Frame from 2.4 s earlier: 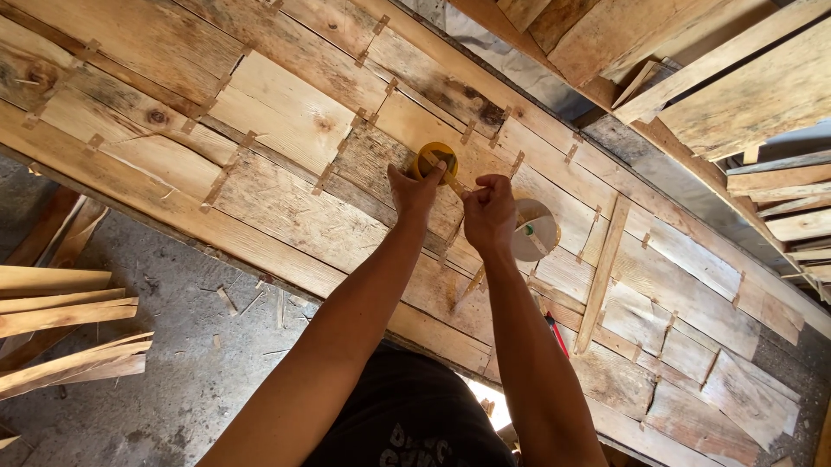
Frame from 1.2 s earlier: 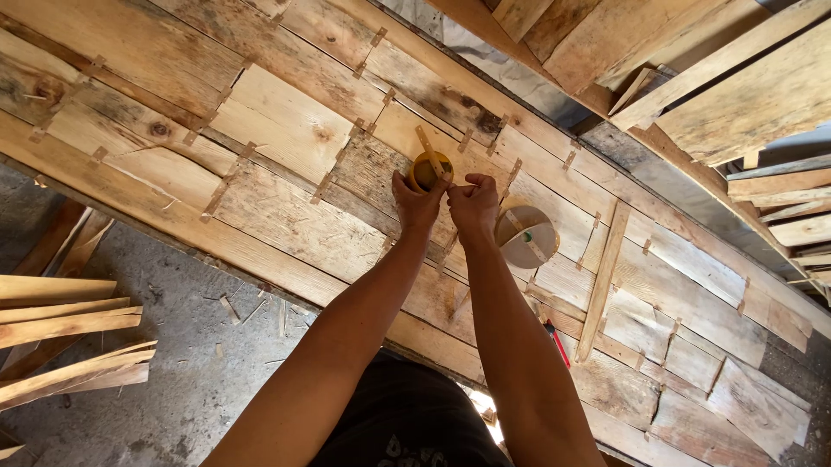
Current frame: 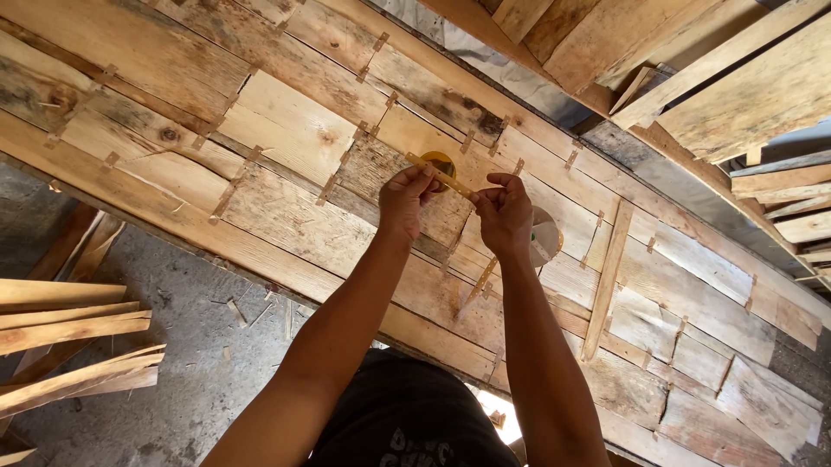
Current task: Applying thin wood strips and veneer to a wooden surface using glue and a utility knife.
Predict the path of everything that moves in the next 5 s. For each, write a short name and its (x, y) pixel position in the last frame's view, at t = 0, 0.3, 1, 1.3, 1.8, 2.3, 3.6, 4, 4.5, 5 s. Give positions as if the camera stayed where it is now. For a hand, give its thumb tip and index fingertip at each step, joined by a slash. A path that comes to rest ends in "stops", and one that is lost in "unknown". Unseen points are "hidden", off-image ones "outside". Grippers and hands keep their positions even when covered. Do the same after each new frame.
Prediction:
strip of brown paper tape: (444, 178) (445, 173) (428, 165) (399, 146) (293, 274) (367, 300) (371, 288) stops
left hand: (429, 168)/(427, 166) (430, 163)/(426, 165) (415, 151)/(415, 153) (361, 116)/(364, 121) (290, 254)/(288, 252) (366, 303)/(363, 306) (368, 292)/(363, 299) (367, 290)/(367, 302) (364, 290)/(363, 298) (364, 292)/(355, 297)
right hand: (473, 194)/(490, 180) (472, 190)/(487, 171) (443, 213)/(443, 166) (447, 214)/(442, 166) (411, 246)/(410, 223) (374, 298)/(373, 295) (375, 280)/(382, 279) (373, 276)/(389, 272) stops

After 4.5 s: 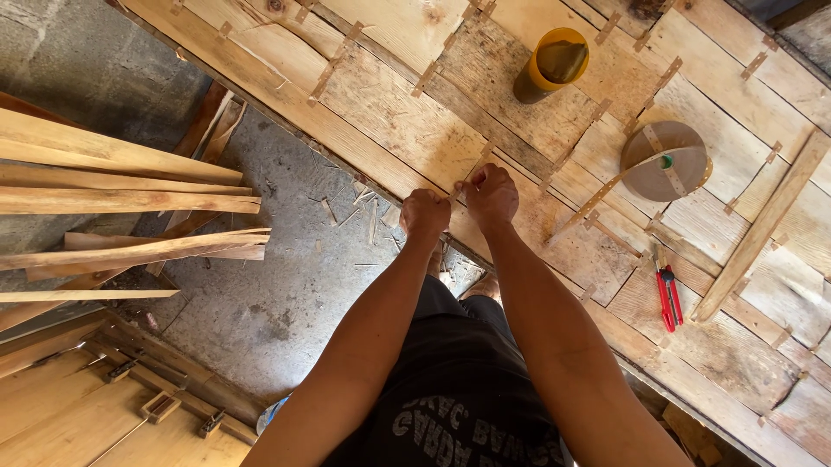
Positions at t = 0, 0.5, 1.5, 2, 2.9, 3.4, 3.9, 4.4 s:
red utility knife: (667, 293) (667, 293) (668, 286) (668, 292) (503, 238) (480, 223) (484, 226) (475, 193)
strip of brown paper tape: (454, 193) (454, 193) (455, 202) (441, 229) (448, 243) (449, 240) (451, 240) (394, 258)
left hand: (445, 200)/(443, 208) (444, 202)/(434, 205) (452, 200)/(436, 214) (445, 215)/(443, 223) (450, 213)/(449, 218) (450, 212)/(451, 216) (450, 208)/(451, 212) (385, 234)/(389, 236)
right hand: (456, 184)/(475, 184) (455, 184)/(478, 182) (642, 296)/(678, 282) (665, 303)/(672, 301) (501, 242)/(499, 220) (485, 229)/(480, 209) (490, 232)/(485, 214) (459, 200)/(481, 189)

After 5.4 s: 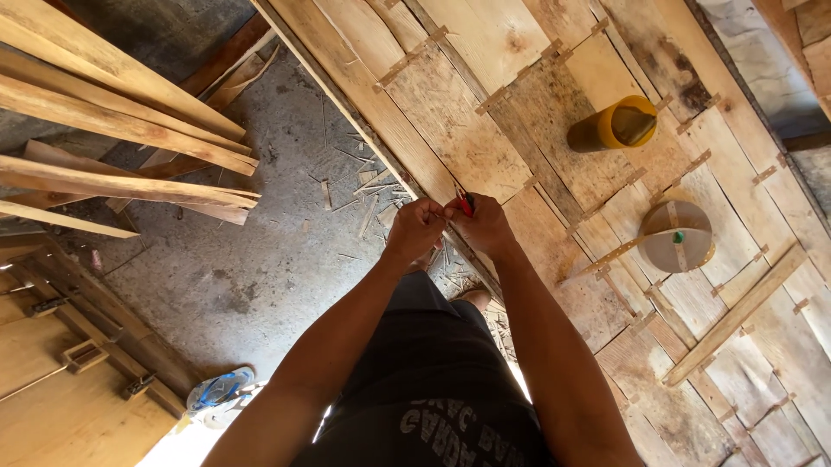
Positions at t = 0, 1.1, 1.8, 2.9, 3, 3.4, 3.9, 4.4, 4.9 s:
red utility knife: (465, 204) (451, 143) (458, 135) (463, 173) (460, 172) (462, 180) (469, 158) (458, 181) (524, 303)
strip of brown paper tape: (441, 215) (438, 153) (437, 156) (433, 161) (434, 162) (433, 167) (396, 209) (393, 259) (498, 305)
left hand: (450, 214)/(446, 219) (439, 150)/(422, 157) (433, 155)/(425, 160) (432, 161)/(431, 168) (432, 161)/(431, 167) (431, 158)/(432, 165) (387, 176)/(390, 183) (392, 233)/(395, 235) (497, 303)/(496, 305)
right hand: (446, 211)/(453, 212) (450, 155)/(457, 152) (438, 142)/(463, 139) (466, 184)/(469, 163) (464, 183)/(466, 161) (467, 192)/(468, 169) (453, 162)/(471, 160) (446, 185)/(464, 172) (508, 303)/(509, 301)

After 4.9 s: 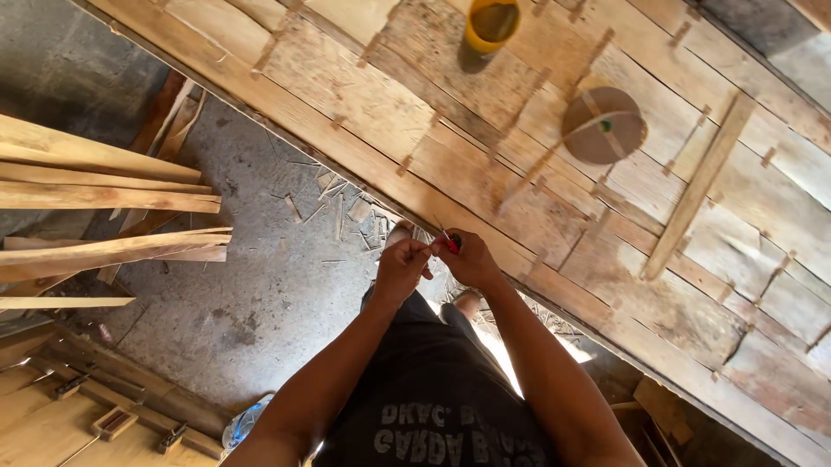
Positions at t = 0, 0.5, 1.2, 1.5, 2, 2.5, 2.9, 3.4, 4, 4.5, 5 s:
red utility knife: (452, 241) (507, 262) (490, 219) (491, 219) (501, 214) (511, 223) (513, 242) (500, 236) (522, 243) (488, 244) (558, 312)
strip of brown paper tape: (430, 253) (491, 271) (483, 236) (484, 235) (486, 234) (487, 234) (459, 259) (459, 256) (455, 264) (442, 280) (533, 306)
left hand: (429, 251)/(430, 254) (491, 273)/(486, 277) (477, 227)/(482, 238) (479, 223)/(482, 236) (487, 226)/(477, 245) (492, 229)/(480, 245) (478, 229)/(476, 234) (473, 229)/(475, 233) (458, 224)/(461, 226) (443, 256)/(444, 255) (530, 304)/(534, 303)
right hand: (435, 246)/(439, 245) (497, 271)/(504, 263) (488, 221)/(493, 222) (490, 217)/(496, 220) (488, 225)/(509, 220) (499, 234)/(518, 217) (512, 252)/(518, 236) (503, 248)/(505, 230) (510, 246)/(524, 236) (477, 247)/(492, 237) (544, 310)/(545, 304)

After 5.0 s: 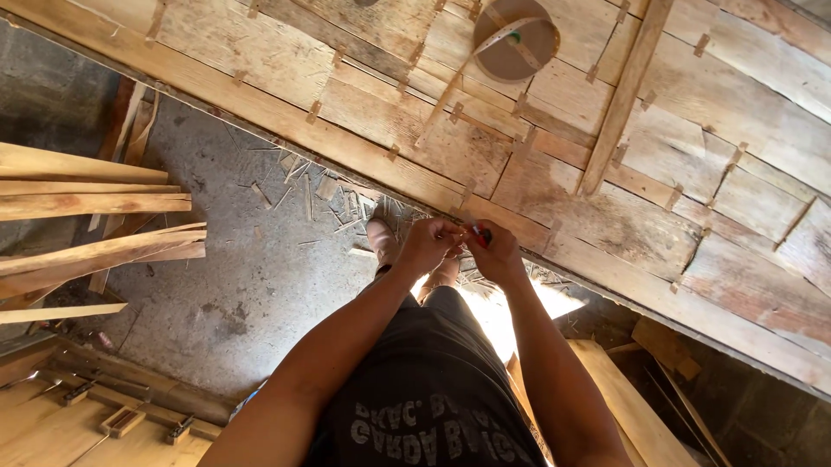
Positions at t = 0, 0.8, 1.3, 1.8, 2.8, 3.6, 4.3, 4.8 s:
red utility knife: (480, 236) (508, 200) (494, 195) (507, 181) (510, 215) (514, 216) (507, 186) (520, 154)
strip of brown paper tape: (458, 236) (483, 224) (487, 214) (486, 208) (475, 233) (480, 229) (415, 259) (352, 296)
left hand: (457, 235)/(462, 234) (486, 217)/(487, 222) (484, 209)/(484, 217) (487, 208)/(485, 217) (482, 212)/(484, 216) (484, 209)/(488, 212) (418, 232)/(421, 238) (339, 275)/(347, 273)
right hand: (464, 236)/(468, 231) (499, 205)/(508, 197) (494, 198)/(497, 189) (493, 189)/(511, 179) (516, 223)/(514, 210) (520, 225)/(517, 212) (489, 193)/(513, 182) (510, 157)/(517, 145)

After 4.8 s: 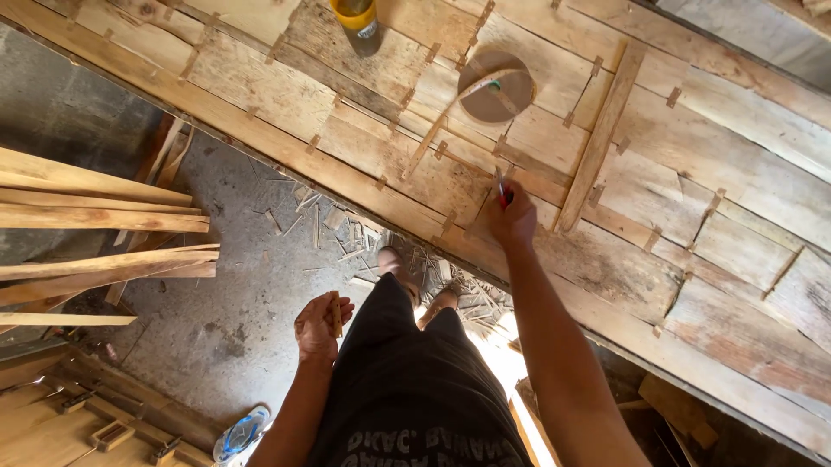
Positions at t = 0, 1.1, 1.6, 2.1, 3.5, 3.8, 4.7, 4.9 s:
red utility knife: (504, 193) (429, 114) (515, 153) (593, 221) (619, 269) (645, 263) (717, 142) (730, 109)
strip of brown paper tape: (336, 317) (324, 231) (360, 221) (430, 240) (590, 269) (609, 263) (695, 161) (700, 129)
roll of brown paper tape: (495, 87) (452, 95) (442, 101) stops
long narrow wooden slat: (601, 136) (601, 136) (601, 136) (606, 161) (738, 282) stops
left hand: (327, 295)/(334, 294) (321, 211)/(329, 215) (362, 201)/(369, 206) (437, 218)/(440, 226) (586, 270)/(585, 273) (608, 262)/(607, 265) (690, 155)/(681, 159) (691, 131)/(683, 142)
right hand: (495, 195)/(501, 185) (428, 111)/(443, 87) (511, 153)/(519, 147) (585, 222)/(617, 219) (602, 270)/(608, 243) (621, 261)/(628, 241) (712, 149)/(726, 134) (725, 117)/(737, 103)

